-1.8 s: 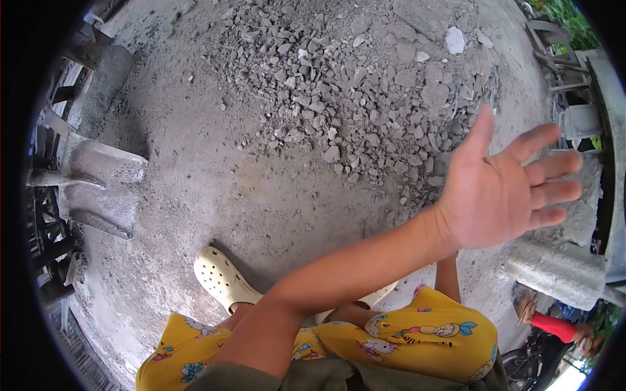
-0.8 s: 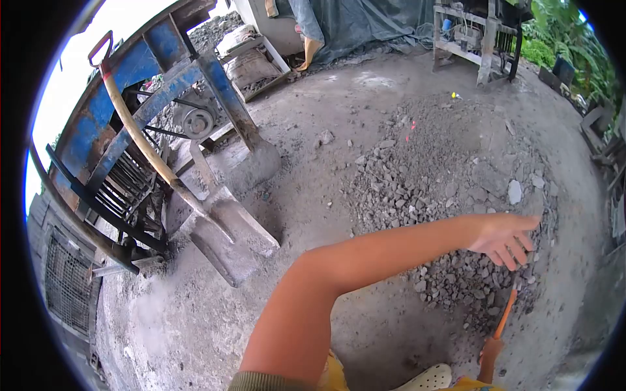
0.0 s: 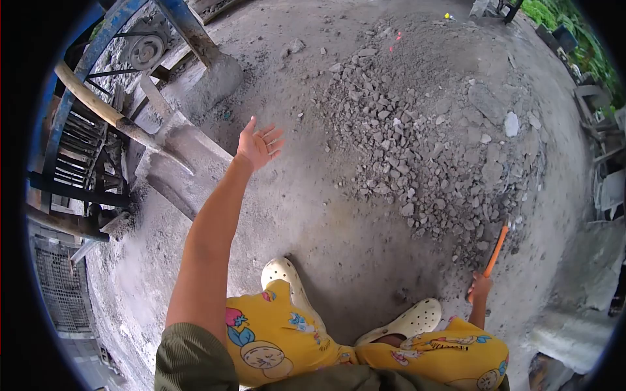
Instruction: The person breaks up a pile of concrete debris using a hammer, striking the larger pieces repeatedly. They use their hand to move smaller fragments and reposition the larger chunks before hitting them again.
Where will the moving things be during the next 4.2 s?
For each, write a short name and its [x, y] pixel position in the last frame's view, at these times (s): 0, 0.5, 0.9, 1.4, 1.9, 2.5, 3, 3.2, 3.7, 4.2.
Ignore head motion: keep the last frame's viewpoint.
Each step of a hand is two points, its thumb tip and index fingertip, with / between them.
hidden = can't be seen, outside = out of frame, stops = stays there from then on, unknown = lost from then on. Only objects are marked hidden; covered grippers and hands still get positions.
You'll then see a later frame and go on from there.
orange and black claw hammer: [495, 255] [494, 254] [522, 261] [566, 273] [528, 269] [522, 252] [532, 248] [519, 223] [547, 240] [611, 256]
left hand: [254, 116]/[275, 126] [319, 64]/[345, 89] unknown

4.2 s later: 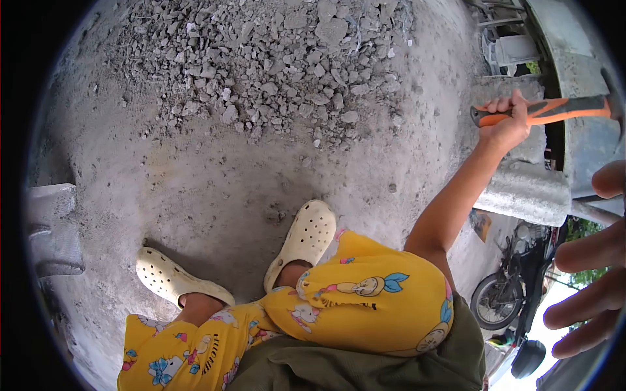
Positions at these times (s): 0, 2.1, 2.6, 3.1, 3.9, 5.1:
orange and black claw hammer: [556, 110] hidden [380, 152] [495, 130] [487, 125] [524, 123]

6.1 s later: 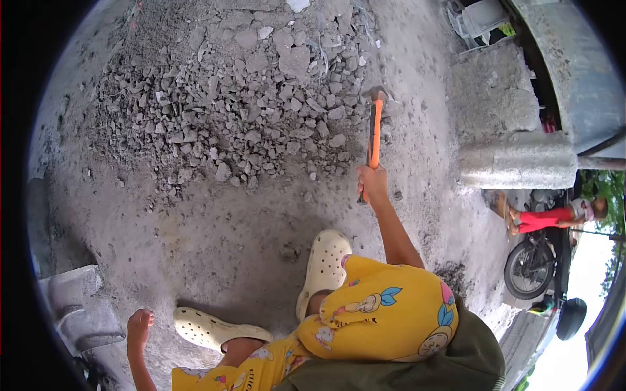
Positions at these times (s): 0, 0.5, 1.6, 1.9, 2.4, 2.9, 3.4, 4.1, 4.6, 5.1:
orange and black claw hammer: [374, 140] [532, 164] [409, 149] [469, 121] [433, 130] [385, 161] [388, 172] [385, 159] [381, 156] [391, 145]
right hand: [363, 160]/[367, 165] [477, 144]/[473, 153] [396, 161]/[398, 168] [435, 129]/[437, 136] [414, 144]/[414, 153] [367, 188]/[370, 194] [364, 203]/[368, 209] [354, 200]/[359, 207] [353, 191]/[357, 197] [359, 182]/[362, 188]

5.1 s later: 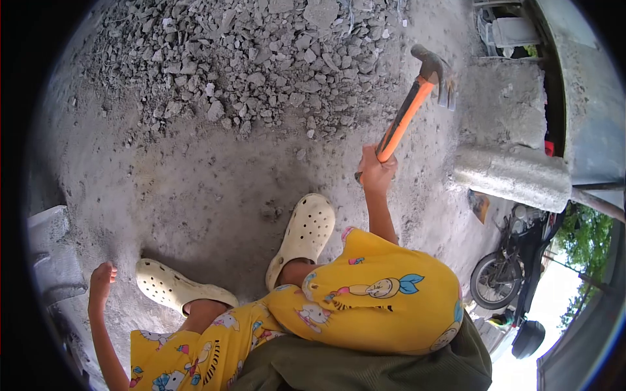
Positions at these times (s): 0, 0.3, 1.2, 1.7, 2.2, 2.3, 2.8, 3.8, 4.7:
orange and black claw hammer: [402, 119] [370, 133] [340, 119] [348, 110] [483, 115] [365, 102] [486, 107] [419, 91] [474, 56]
left hand: [106, 261]/[111, 272] [103, 255]/[109, 265] [105, 253]/[111, 263] [105, 251]/[110, 259] [104, 255]/[109, 265] [102, 250]/[108, 260] [105, 254]/[110, 263] [104, 255]/[110, 265] [102, 260]/[108, 270]
right hand: [360, 149]/[362, 156] [347, 163]/[349, 168] [330, 156]/[334, 158] [339, 138]/[342, 143] [403, 108]/[403, 115] [357, 126]/[359, 132] [414, 105]/[417, 109] [391, 112]/[392, 115] [423, 54]/[421, 60]

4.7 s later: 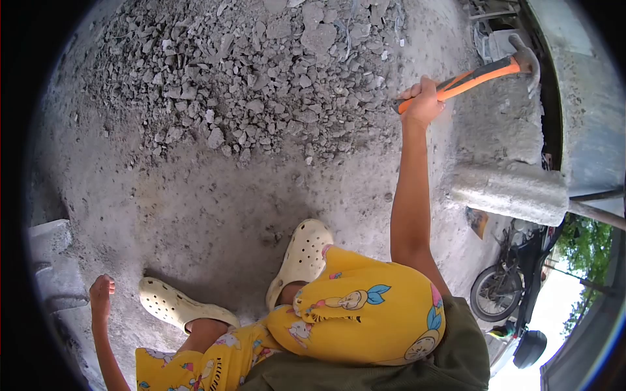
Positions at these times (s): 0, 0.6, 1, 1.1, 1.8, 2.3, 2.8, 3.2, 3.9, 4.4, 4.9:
orange and black claw hammer: [469, 80] [510, 81] hidden hidden outside [542, 6] hidden outside outside hidden hidden
left hand: [105, 276]/[111, 285] [103, 274]/[111, 283] [103, 264]/[106, 262] [107, 269]/[110, 271] [141, 263]/[140, 262] [277, 278]/[275, 276] [246, 286]/[242, 280] [236, 281]/[235, 274] [227, 292]/[230, 285] [223, 301]/[225, 292] [229, 315]/[231, 305]
right hand: [419, 80]/[417, 86] [472, 79]/[471, 81] unknown

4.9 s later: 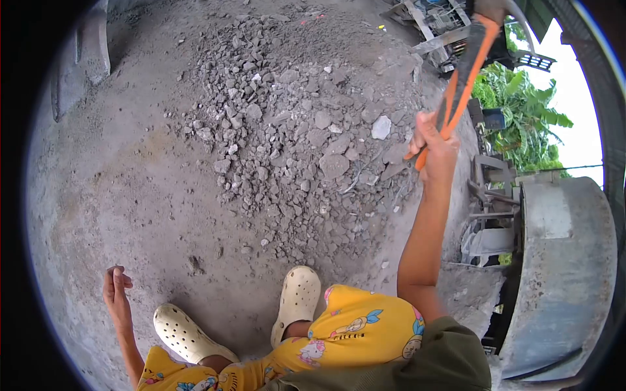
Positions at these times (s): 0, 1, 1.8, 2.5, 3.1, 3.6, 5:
orange and black claw hammer: [460, 86] [390, 161] [378, 178] [358, 219] [424, 231] [478, 208] [511, 248]
left hand: [116, 269]/[124, 269] [135, 259]/[141, 260] [129, 262]/[136, 261] [126, 266]/[133, 266] [125, 263]/[132, 263] [124, 267]/[132, 267] [120, 269]/[128, 268]
right hand: [418, 115]/[419, 124] [381, 184]/[384, 188] [367, 199]/[371, 201] [349, 232]/[352, 235] [372, 229]/[372, 232] [401, 200]/[403, 204] [477, 208]/[477, 210]

